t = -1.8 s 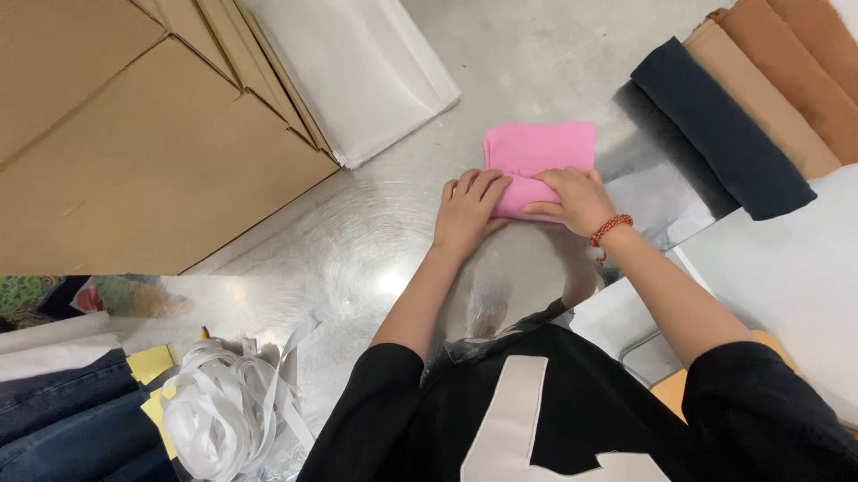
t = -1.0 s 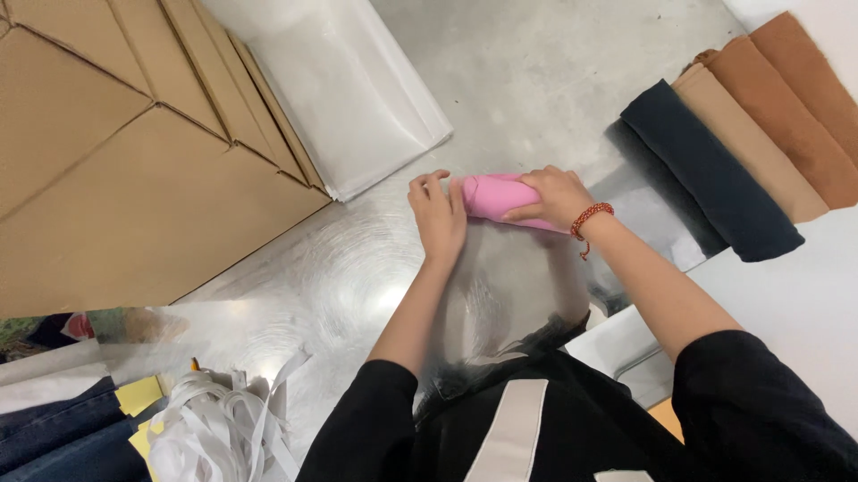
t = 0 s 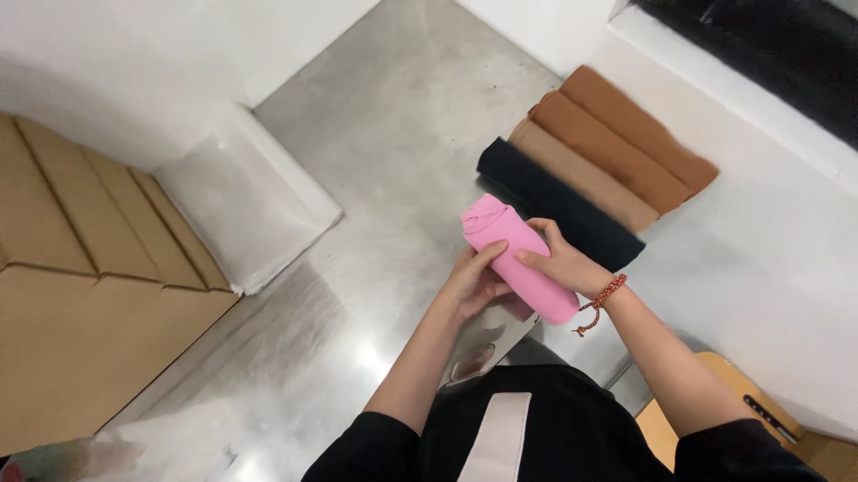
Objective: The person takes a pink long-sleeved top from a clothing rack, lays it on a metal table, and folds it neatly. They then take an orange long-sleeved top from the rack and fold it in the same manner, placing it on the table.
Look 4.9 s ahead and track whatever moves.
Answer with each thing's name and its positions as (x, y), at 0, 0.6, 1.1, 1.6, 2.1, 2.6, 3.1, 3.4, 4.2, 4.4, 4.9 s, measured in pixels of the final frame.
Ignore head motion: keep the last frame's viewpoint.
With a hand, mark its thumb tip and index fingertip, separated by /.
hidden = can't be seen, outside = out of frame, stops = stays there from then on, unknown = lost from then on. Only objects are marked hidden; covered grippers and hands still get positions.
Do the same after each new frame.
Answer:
bright pink top: (519, 260) (625, 124) (625, 125) (631, 112) hidden hidden hidden hidden hidden hidden hidden
left hand: (507, 239)/(503, 230) (606, 126)/(585, 128) (618, 159)/(598, 131) (492, 198)/(488, 186) (318, 450)/(299, 443) outside outside unknown
right hand: (513, 255)/(521, 227) (620, 110)/(631, 120) (643, 124)/(663, 103) (582, 121)/(595, 78) (352, 370)/(321, 339) outside unknown

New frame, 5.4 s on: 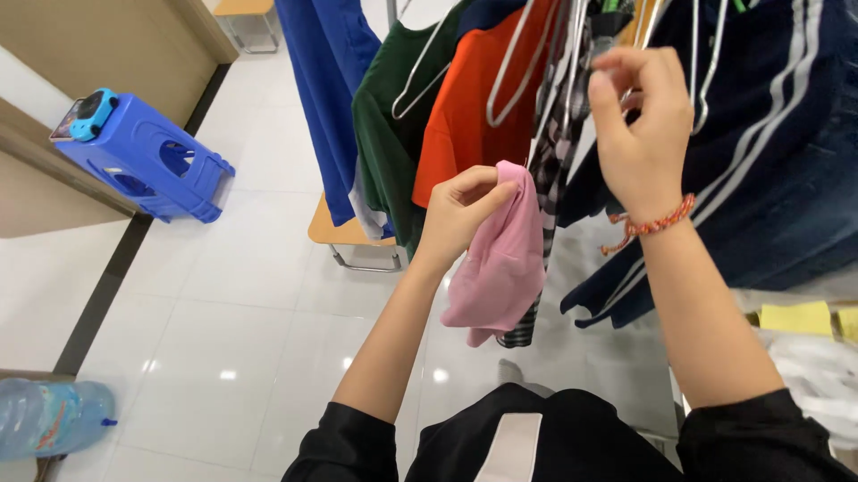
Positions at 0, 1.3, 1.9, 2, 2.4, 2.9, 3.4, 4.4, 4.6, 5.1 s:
light pink long-sleeved top: (501, 257) outside outside outside outside outside outside outside outside outside
left hand: (516, 188)/(519, 183) outside/(590, 467) outside outside outside outside outside outside outside outside
right hand: (592, 80)/(594, 75) outside outside outside outside outside outside outside outside outside

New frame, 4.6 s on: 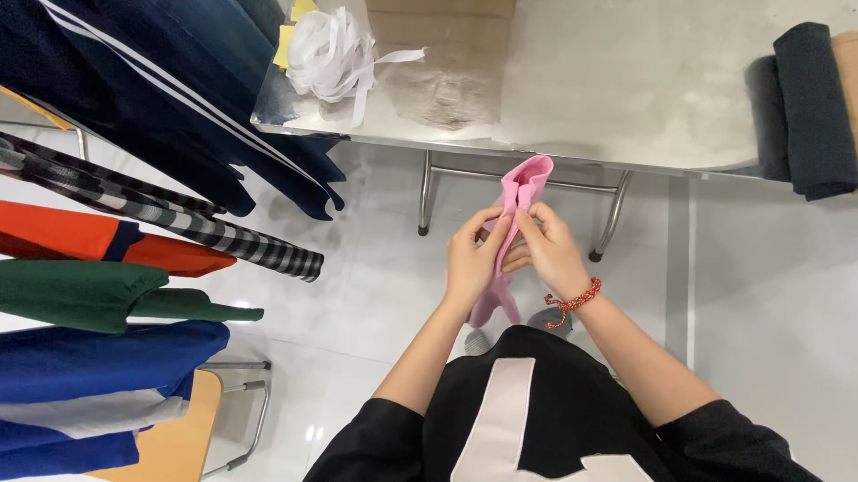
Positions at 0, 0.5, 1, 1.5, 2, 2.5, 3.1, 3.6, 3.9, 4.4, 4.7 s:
light pink long-sleeved top: (509, 234) (507, 256) (538, 234) (556, 236) (595, 226) (699, 132) (762, 3) outside (660, 60) (649, 74) (630, 54)
left hand: (507, 220)/(509, 207) (506, 235)/(528, 205) (481, 219)/(481, 208) (517, 226)/(512, 198) (478, 219)/(491, 211) (572, 122)/(575, 128) outside outside (523, 31)/(524, 31) (541, 52)/(529, 60) (530, 29)/(529, 31)
right hand: (519, 212)/(513, 220) (512, 217)/(540, 181) (528, 191)/(550, 182) (535, 188)/(562, 178) (665, 190)/(667, 179) outside outside outside (586, 138)/(586, 131) (549, 107)/(562, 86) (551, 94)/(550, 83)

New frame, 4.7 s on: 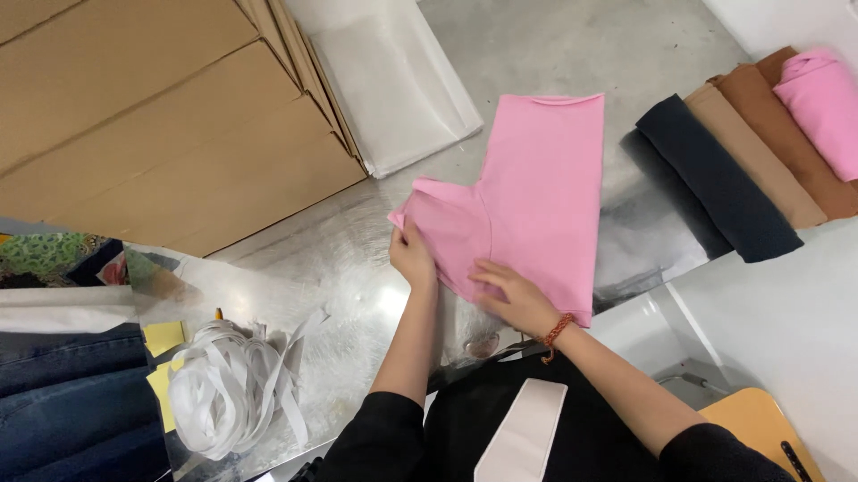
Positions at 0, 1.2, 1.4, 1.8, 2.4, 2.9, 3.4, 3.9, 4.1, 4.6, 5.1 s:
light pink long-sleeved top: (526, 208) (537, 212) (535, 199) (537, 199) (543, 200) (548, 205) (548, 211) (547, 211) (539, 212) (533, 210) (529, 208)
left hand: (411, 221)/(409, 216) (487, 305)/(493, 294) (492, 273)/(489, 266) (497, 258)/(494, 254) (511, 259)/(507, 249) (503, 237)/(501, 246) (518, 263)/(515, 238) (518, 245)/(503, 239) (510, 241)/(499, 235) (520, 259)/(506, 235) (512, 214)/(499, 223)
right hand: (481, 295)/(470, 276) (582, 306)/(578, 297) (594, 274)/(601, 268) (536, 285)/(533, 267) (561, 246)/(574, 238) (538, 269)/(542, 245) (539, 258)/(544, 246) (540, 270)/(548, 231) (537, 268)/(540, 232) (543, 227)/(549, 227) (532, 254)/(540, 211)

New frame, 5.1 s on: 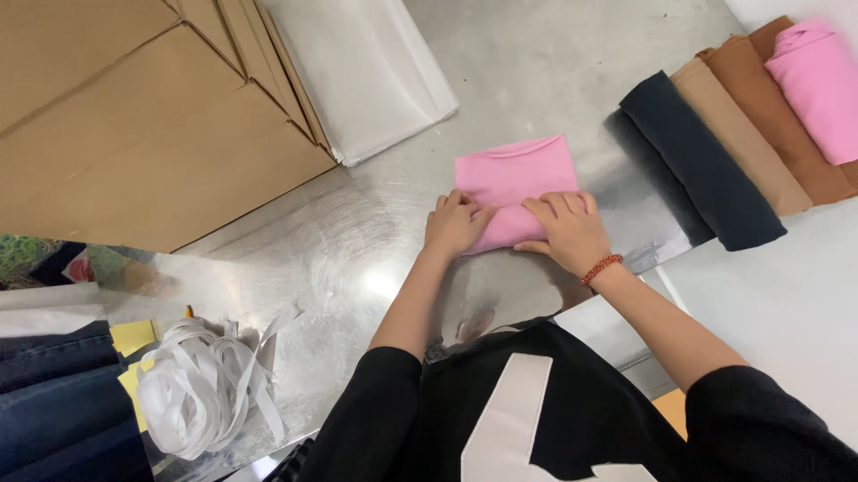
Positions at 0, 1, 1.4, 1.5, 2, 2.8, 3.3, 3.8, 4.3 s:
light pink long-sleeved top: (513, 198) (501, 174) (509, 168) (504, 167) (663, 114) (770, 87) hidden hidden hidden
left hand: (495, 206)/(482, 214) (486, 169)/(475, 159) (492, 176)/(482, 150) (492, 179)/(485, 153) (534, 181)/(520, 144) (518, 208)/(513, 189) (307, 321)/(297, 306) outside outside
right hand: (516, 247)/(525, 202) (504, 198)/(512, 169) (500, 151)/(517, 141) (498, 165)/(516, 147) (659, 158)/(696, 116) (740, 114)/(805, 74) (380, 245)/(369, 212) outside outside

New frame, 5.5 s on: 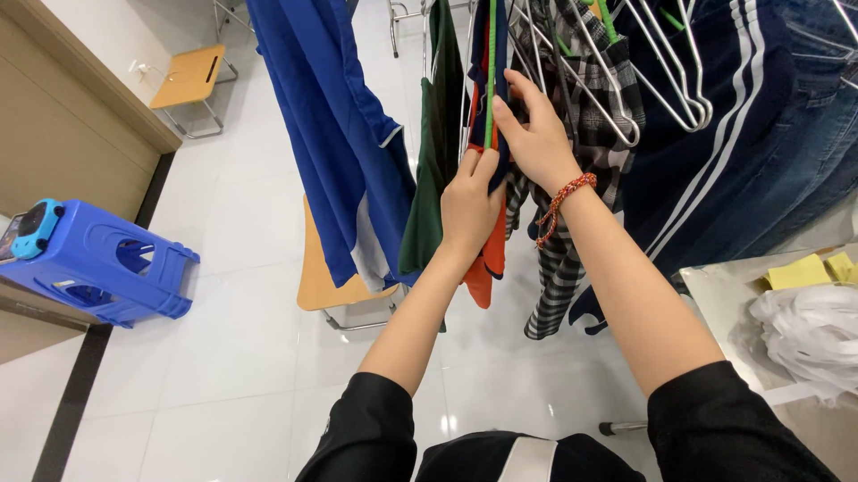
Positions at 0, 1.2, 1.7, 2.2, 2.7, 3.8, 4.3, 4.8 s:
orange top with navy collar: (488, 214) (511, 291) (600, 352) outside outside outside outside outside
green plastic hanger: (491, 74) (503, 104) (503, 104) (503, 104) hidden hidden hidden hidden
left hand: (500, 182)/(494, 166) (505, 225)/(507, 206) (613, 313)/(623, 296) outside outside outside outside outside
right hand: (495, 104)/(504, 72) (577, 184)/(563, 172) (672, 344)/(663, 331) outside outside outside unknown

